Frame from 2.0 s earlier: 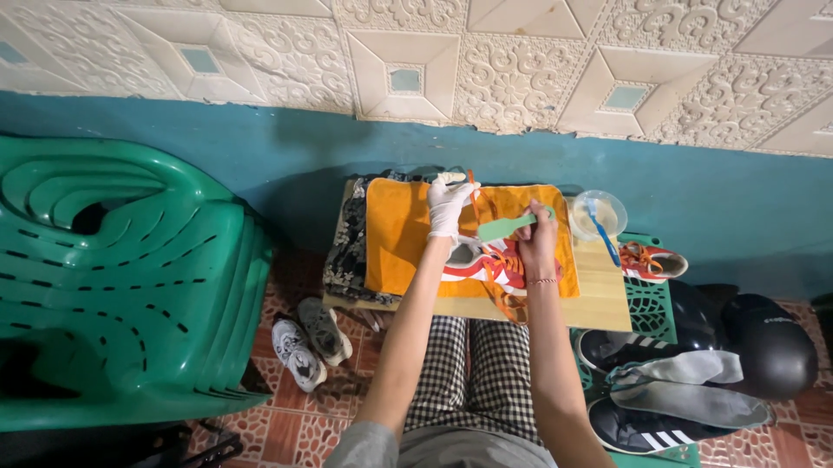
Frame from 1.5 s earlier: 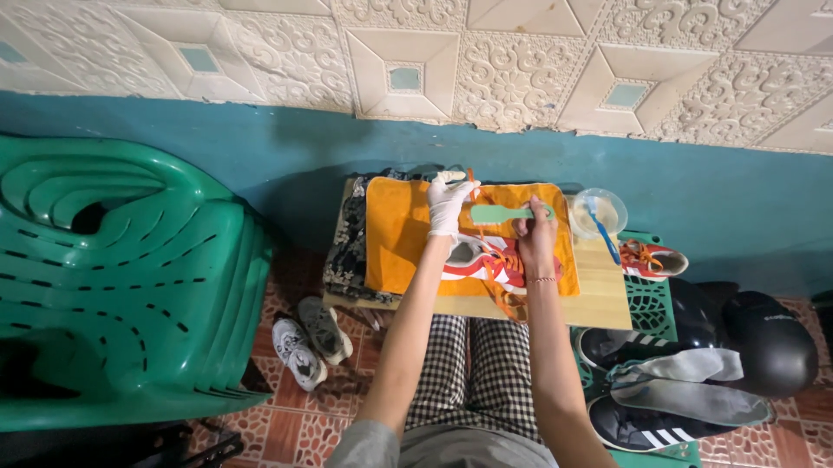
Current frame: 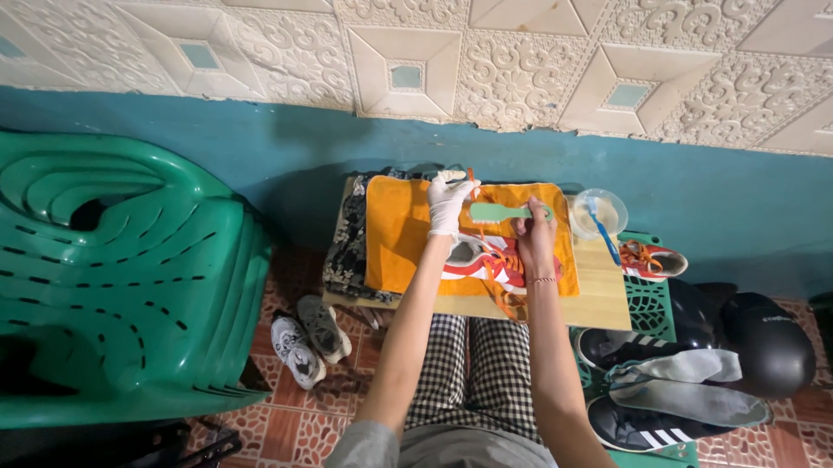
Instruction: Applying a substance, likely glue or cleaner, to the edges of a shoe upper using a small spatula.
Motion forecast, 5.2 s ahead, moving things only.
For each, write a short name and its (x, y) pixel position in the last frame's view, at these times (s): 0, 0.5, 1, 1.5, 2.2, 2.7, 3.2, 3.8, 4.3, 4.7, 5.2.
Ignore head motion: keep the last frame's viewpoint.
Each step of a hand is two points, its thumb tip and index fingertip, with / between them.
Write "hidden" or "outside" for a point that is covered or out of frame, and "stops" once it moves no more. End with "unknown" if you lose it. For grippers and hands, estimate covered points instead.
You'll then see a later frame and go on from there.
green scrub brush: (506, 212) (503, 206) (502, 210) (504, 215) (504, 207) (503, 214) (504, 217) (510, 199) (513, 195) (511, 199) (507, 217)
left hand: (474, 182)/(463, 173) (474, 182)/(463, 173) (473, 182)/(462, 173) (474, 182)/(463, 174) (472, 184)/(463, 174) (475, 184)/(464, 174) (478, 180)/(462, 174) (484, 171)/(474, 170) (497, 200)/(479, 165) (490, 204)/(484, 167) (486, 189)/(486, 168)

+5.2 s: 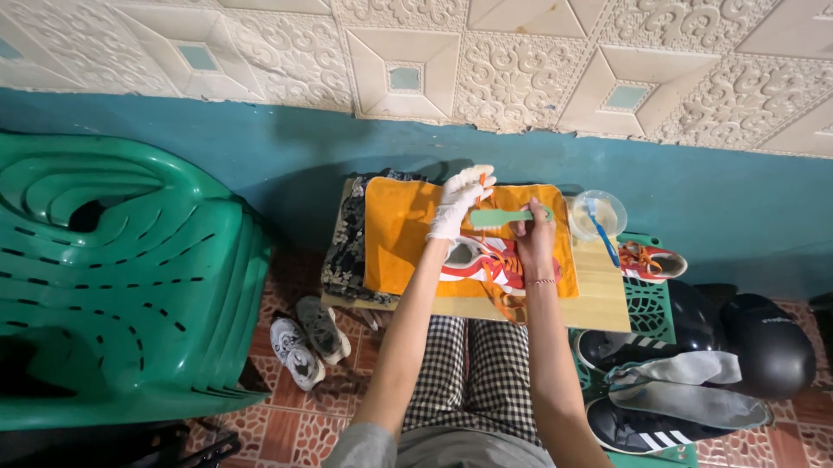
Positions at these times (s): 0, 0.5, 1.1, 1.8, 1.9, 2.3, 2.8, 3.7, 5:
green scrub brush: (506, 217) (518, 195) (509, 209) (513, 193) (512, 194) (508, 208) (519, 198) (511, 217) (518, 194)
orange shoelace: (480, 199) (481, 195) (476, 192) (477, 194) (478, 196) (475, 190) (471, 188) (466, 187) (478, 193)
left hand: (485, 190)/(485, 169) (493, 197)/(485, 165) (475, 191)/(474, 157) (499, 203)/(486, 162) (501, 205)/(489, 162) (476, 196)/(475, 155) (481, 191)/(472, 158) (470, 175)/(462, 154) (488, 196)/(483, 165)
right hand: (539, 196)/(526, 208) (556, 198)/(538, 196) (546, 195)/(530, 204) (554, 195)/(535, 193) (551, 195)/(533, 193) (545, 196)/(528, 204) (557, 197)/(536, 197) (544, 194)/(530, 208) (555, 197)/(537, 194)

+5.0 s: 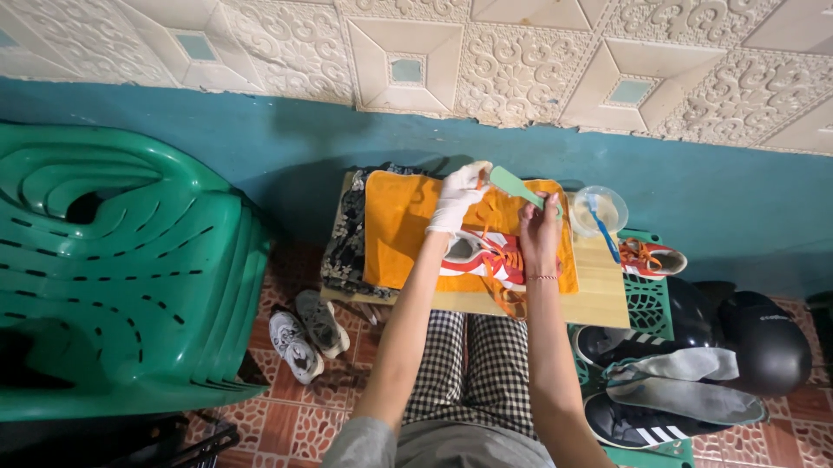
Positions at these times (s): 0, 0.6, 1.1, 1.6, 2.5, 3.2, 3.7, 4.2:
green scrub brush: (521, 190) (501, 214) (527, 191) (511, 198) (527, 187) (515, 199) stops
left hand: (491, 192)/(485, 161) (484, 187)/(484, 153) (485, 193)/(483, 159) (484, 186)/(487, 158) (493, 192)/(491, 165) (494, 210)/(490, 178) stops
right hand: (558, 193)/(539, 190) (533, 192)/(519, 205) (566, 194)/(546, 192) (548, 191)/(530, 196) (567, 197)/(546, 191) (556, 194)/(535, 197) stops

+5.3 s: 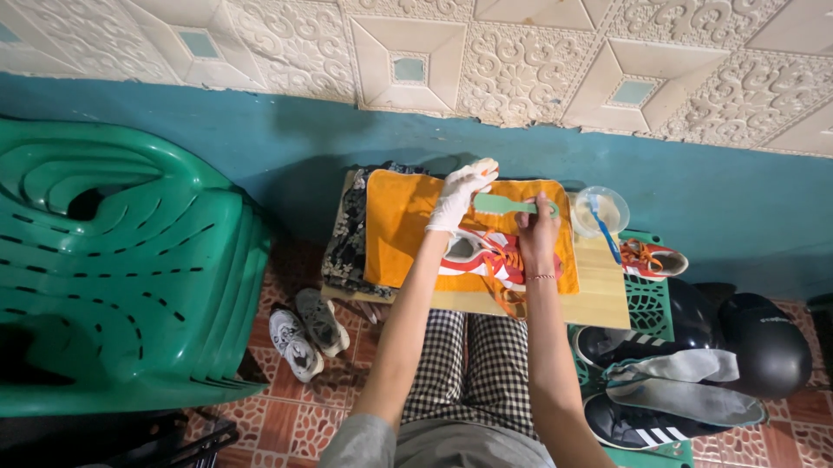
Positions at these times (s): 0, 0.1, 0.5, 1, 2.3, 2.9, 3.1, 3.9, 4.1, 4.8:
green scrub brush: (509, 205) (507, 213) (527, 188) (522, 192) (512, 191) (511, 189) (508, 192) (516, 193) (530, 181) (527, 186)
orange shoelace: (479, 186) (474, 194) (483, 184) (485, 185) (485, 191) (479, 197) (485, 181) (488, 195) (495, 192) (486, 188)
left hand: (489, 180)/(488, 162) (487, 178)/(485, 161) (489, 193)/(488, 162) (488, 201)/(484, 155) (483, 203)/(487, 166) (484, 194)/(486, 166) (485, 196)/(487, 159) (490, 207)/(492, 160) (488, 210)/(494, 165) (481, 207)/(486, 164)
right hand: (548, 192)/(531, 201) (543, 191)/(528, 204) (564, 195)/(546, 192) (562, 195)/(543, 194) (546, 193)/(532, 190) (544, 192)/(531, 192) (539, 192)/(528, 194) (550, 193)/(537, 193) (556, 193)/(546, 191) (558, 195)/(545, 195)

